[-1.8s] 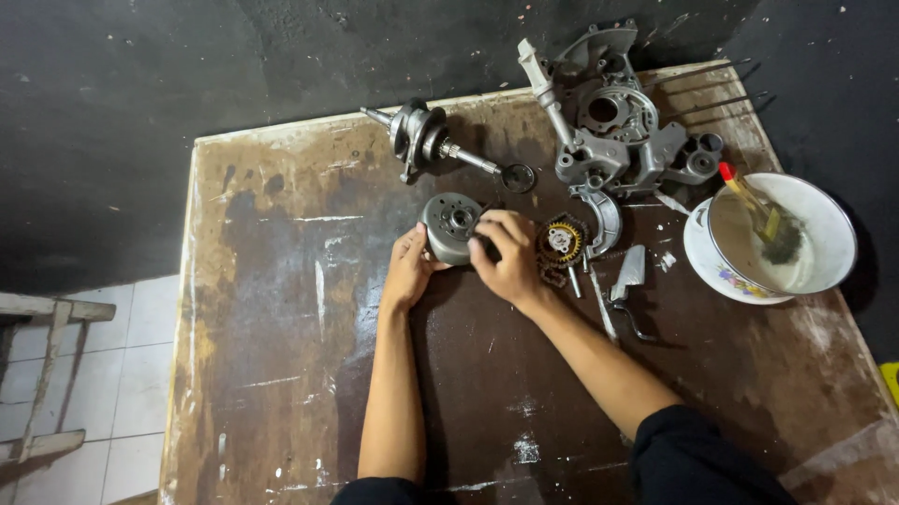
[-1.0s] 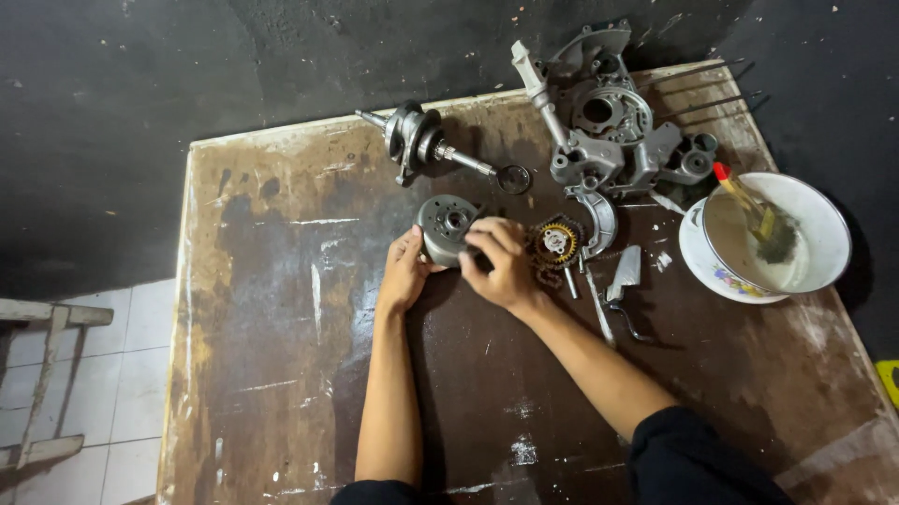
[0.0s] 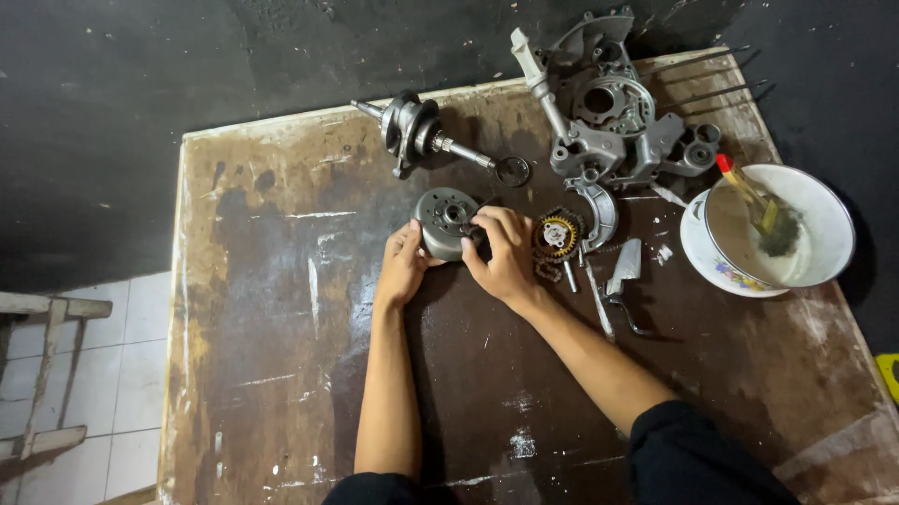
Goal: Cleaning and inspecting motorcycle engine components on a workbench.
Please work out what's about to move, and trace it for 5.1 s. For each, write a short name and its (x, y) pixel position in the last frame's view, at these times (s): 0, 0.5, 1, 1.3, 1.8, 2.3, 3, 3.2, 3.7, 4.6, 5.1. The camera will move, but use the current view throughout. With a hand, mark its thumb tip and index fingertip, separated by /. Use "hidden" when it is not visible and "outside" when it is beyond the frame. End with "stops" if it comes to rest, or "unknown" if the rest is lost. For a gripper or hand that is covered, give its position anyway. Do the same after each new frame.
left hand: (413, 222)/(440, 223) (415, 222)/(439, 225) (428, 243)/(446, 245) (429, 242)/(448, 244) (432, 241)/(449, 243) (426, 242)/(444, 241) (431, 249)/(443, 242) (421, 242)/(435, 238) (417, 233)/(433, 230) (429, 239)/(438, 235) (430, 239)/(439, 233)
right hand: (465, 241)/(475, 221) (465, 247)/(467, 232) (473, 280)/(479, 248) (479, 279)/(491, 245) (478, 278)/(490, 247) (480, 273)/(486, 246) (471, 285)/(474, 255) (467, 271)/(476, 234) (462, 269)/(463, 245) (472, 271)/(467, 245) (464, 272)/(465, 243)

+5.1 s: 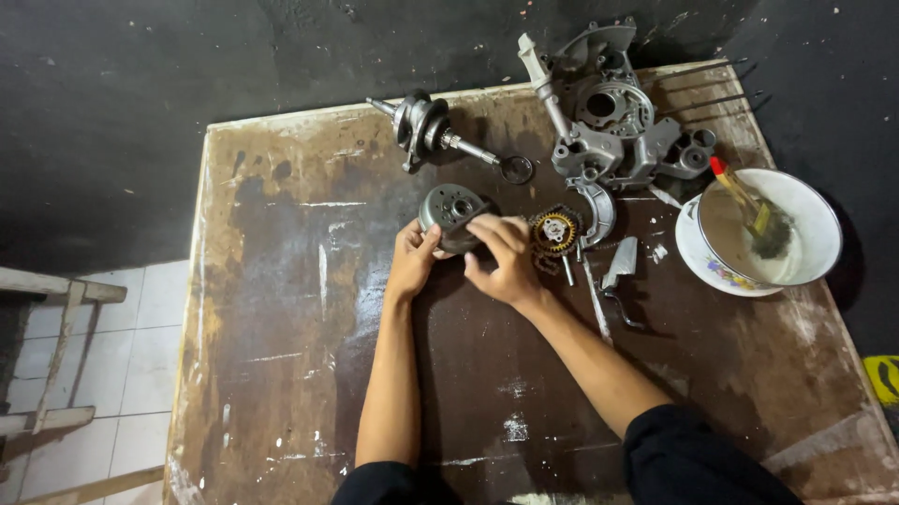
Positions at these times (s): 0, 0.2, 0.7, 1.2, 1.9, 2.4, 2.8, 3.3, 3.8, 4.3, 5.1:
right hand: (468, 256)/(471, 228) (465, 259)/(472, 230) (477, 236)/(483, 216) (469, 251)/(473, 228) (476, 235)/(484, 207) (472, 249)/(478, 225) (471, 248)/(477, 222) (472, 243)/(481, 214) (473, 244)/(481, 215) (472, 246)/(479, 221) (473, 248)/(477, 226)

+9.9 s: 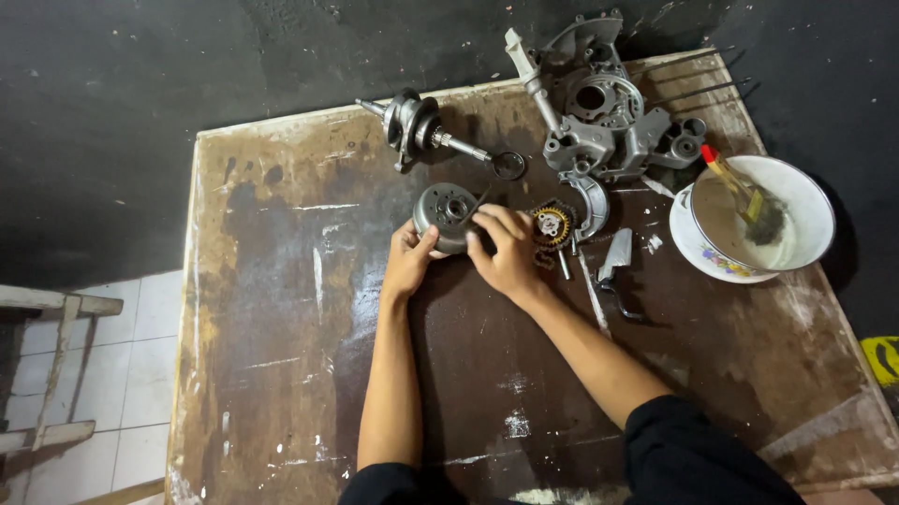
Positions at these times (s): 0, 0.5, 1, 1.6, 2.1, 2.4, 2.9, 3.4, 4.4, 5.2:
small dark piece of sandpaper: (475, 217) (473, 223) (458, 228) (468, 220) (460, 228) (459, 229) (469, 220) (464, 224) (465, 223) (480, 221)
right hand: (472, 234)/(474, 219) (467, 241)/(471, 224) (465, 252)/(462, 234) (468, 242)/(471, 225) (472, 242)/(467, 234) (465, 249)/(462, 234) (470, 237)/(472, 226) (466, 247)/(467, 234) (470, 248)/(463, 234) (476, 229)/(478, 216)

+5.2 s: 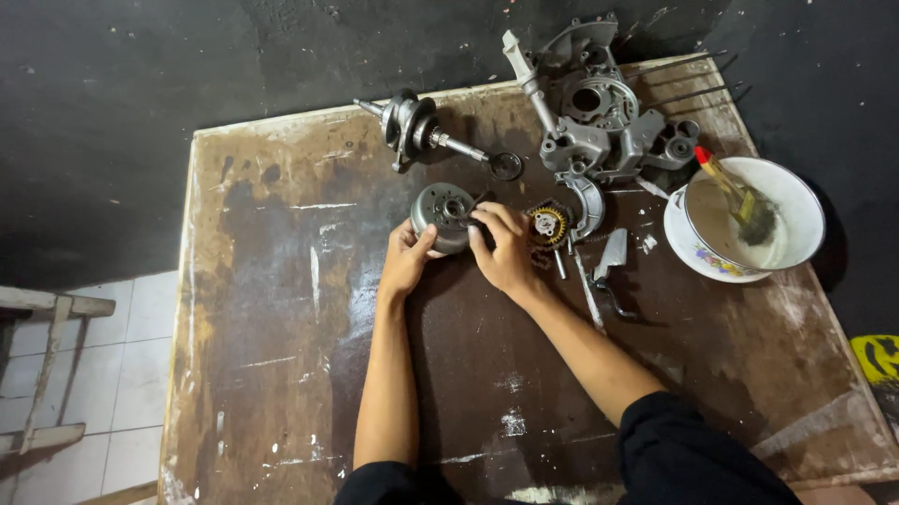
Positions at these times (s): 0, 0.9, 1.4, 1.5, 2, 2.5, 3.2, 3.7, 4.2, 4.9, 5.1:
left hand: (433, 226)/(440, 222) (432, 225)/(439, 220) (432, 226)/(439, 222) (430, 225)/(438, 221) (426, 222)/(438, 219) (446, 241)/(440, 211) (419, 220)/(433, 213) (436, 231)/(435, 208) stops
right hand: (472, 228)/(474, 215) (463, 246)/(463, 228) (468, 230)/(473, 211) (468, 237)/(468, 225) (462, 242)/(470, 213) (453, 253)/(473, 203) (456, 252)/(462, 224) (456, 247)/(461, 225) stops

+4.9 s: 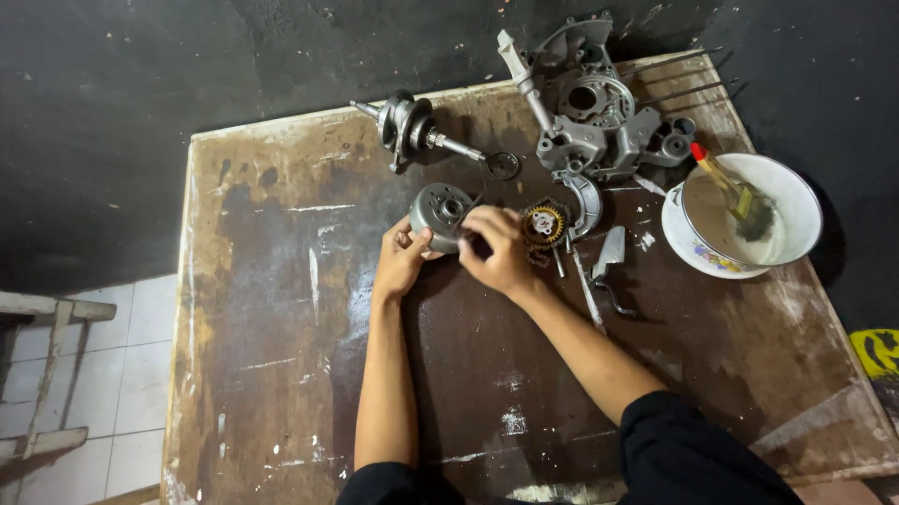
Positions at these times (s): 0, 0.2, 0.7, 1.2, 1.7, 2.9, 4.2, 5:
right hand: (463, 242)/(466, 228) (460, 245)/(465, 229) (464, 236)/(468, 220) (465, 239)/(465, 224) (462, 239)/(465, 225) (470, 229)/(474, 213) (462, 243)/(464, 226) (469, 229)/(474, 211)

